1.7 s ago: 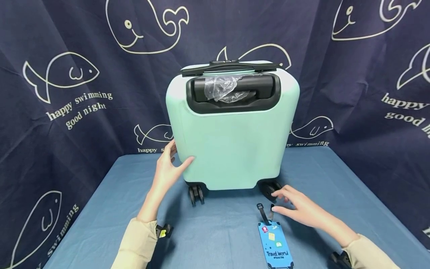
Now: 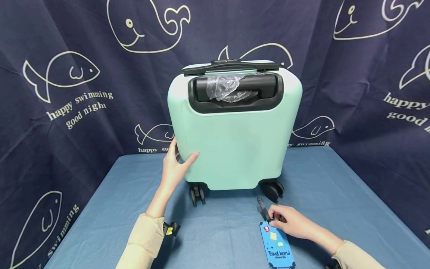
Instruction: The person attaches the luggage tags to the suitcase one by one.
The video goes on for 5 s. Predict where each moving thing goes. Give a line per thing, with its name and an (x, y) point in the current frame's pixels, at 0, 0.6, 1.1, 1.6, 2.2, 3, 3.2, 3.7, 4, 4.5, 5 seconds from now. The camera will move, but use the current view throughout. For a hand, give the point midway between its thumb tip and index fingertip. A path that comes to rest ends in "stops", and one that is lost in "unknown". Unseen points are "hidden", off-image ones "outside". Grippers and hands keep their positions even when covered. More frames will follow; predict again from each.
blue luggage tag with black strap: (276, 244) (275, 238) (276, 237) (276, 237) (280, 234) (286, 222) (288, 219) (292, 212) (294, 204) (290, 192) (288, 177)
right hand: (275, 223) (273, 216) (272, 216) (272, 214) (278, 212) (288, 201) (290, 199) (296, 192) (300, 186) (300, 175) (300, 158)

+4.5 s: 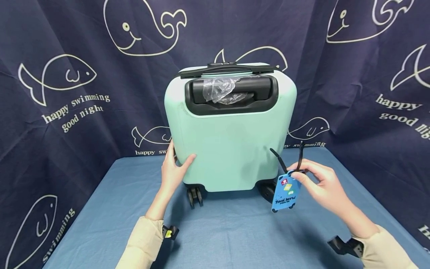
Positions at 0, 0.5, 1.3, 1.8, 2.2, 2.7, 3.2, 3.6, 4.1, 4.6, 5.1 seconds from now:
blue luggage tag with black strap: (286, 192) (284, 177) (281, 158) (280, 145) (282, 136) (282, 114) (272, 100) (267, 98) (262, 96) (262, 95) (255, 90)
right hand: (296, 175) (295, 158) (294, 138) (295, 128) (293, 115) (293, 88) (274, 69) (262, 66) (252, 70) (251, 69) (248, 69)

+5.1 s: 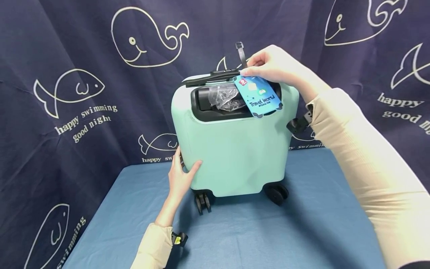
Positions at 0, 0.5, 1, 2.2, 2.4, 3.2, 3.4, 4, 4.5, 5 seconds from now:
blue luggage tag with black strap: (258, 95) (255, 96) (253, 98) (253, 94) (253, 92) stops
left hand: (194, 152) (194, 151) (194, 152) (193, 151) (193, 151) (193, 152) (193, 152) (179, 143) (171, 114) (175, 84)
right hand: (251, 75) (245, 75) (246, 77) (246, 74) (245, 72) (239, 68) stops

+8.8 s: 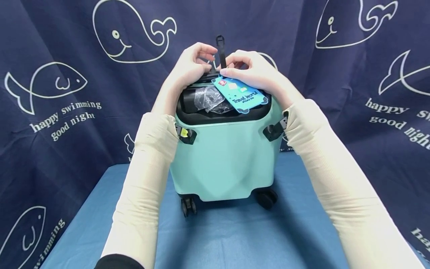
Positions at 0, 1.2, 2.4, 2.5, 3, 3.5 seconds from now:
blue luggage tag with black strap: (240, 93) (238, 94) (235, 96) (233, 96) (232, 93) (230, 91)
right hand: (227, 71) (229, 69) (227, 69) (227, 68) (230, 63) (226, 52)

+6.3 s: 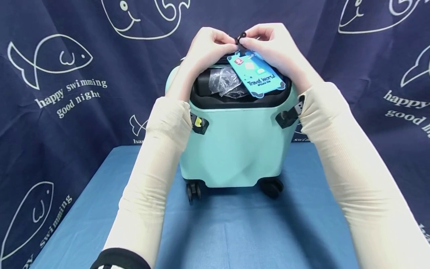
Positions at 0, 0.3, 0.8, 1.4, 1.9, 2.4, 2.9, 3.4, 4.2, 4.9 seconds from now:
blue luggage tag with black strap: (255, 74) (254, 73) (253, 74) (250, 74) (250, 76) (249, 77) stops

